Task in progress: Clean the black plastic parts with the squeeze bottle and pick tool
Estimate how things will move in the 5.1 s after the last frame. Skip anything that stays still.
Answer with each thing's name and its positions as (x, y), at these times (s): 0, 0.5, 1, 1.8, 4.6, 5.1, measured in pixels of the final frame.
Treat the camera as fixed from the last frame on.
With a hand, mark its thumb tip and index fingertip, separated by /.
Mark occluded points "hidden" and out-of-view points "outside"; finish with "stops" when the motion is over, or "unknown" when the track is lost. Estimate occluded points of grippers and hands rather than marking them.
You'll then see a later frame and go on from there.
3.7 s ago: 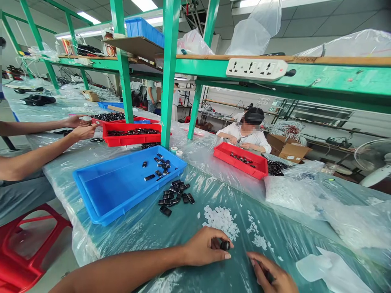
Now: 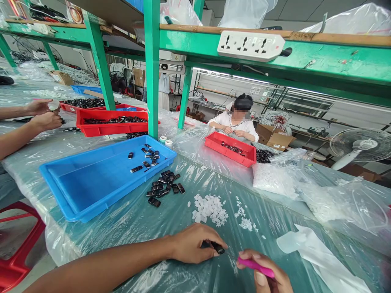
small black plastic part: (216, 247) (216, 243) (216, 245) (216, 255) (220, 244) (219, 239)
pink pick tool: hidden hidden (262, 245) hidden (272, 264) (272, 264)
left hand: (218, 255)/(232, 252) (220, 252)/(230, 249) (221, 256)/(233, 251) (220, 268)/(231, 262) (223, 249)/(221, 264) (224, 245)/(215, 258)

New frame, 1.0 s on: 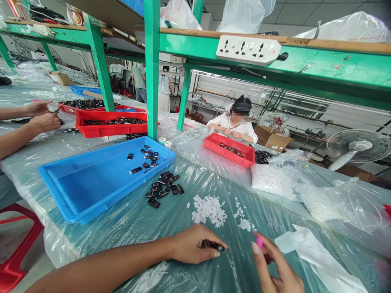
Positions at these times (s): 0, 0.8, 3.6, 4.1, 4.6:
small black plastic part: (215, 246) (215, 255) (219, 244) (218, 240) (217, 233)
pink pick tool: (260, 244) hidden (270, 263) stops
left hand: (220, 256)/(232, 251) (220, 268)/(230, 262) (223, 249)/(220, 264) (223, 245)/(215, 258) (221, 236)/(223, 249)
right hand: (251, 246)/(251, 236) (240, 232)/(236, 226) unknown

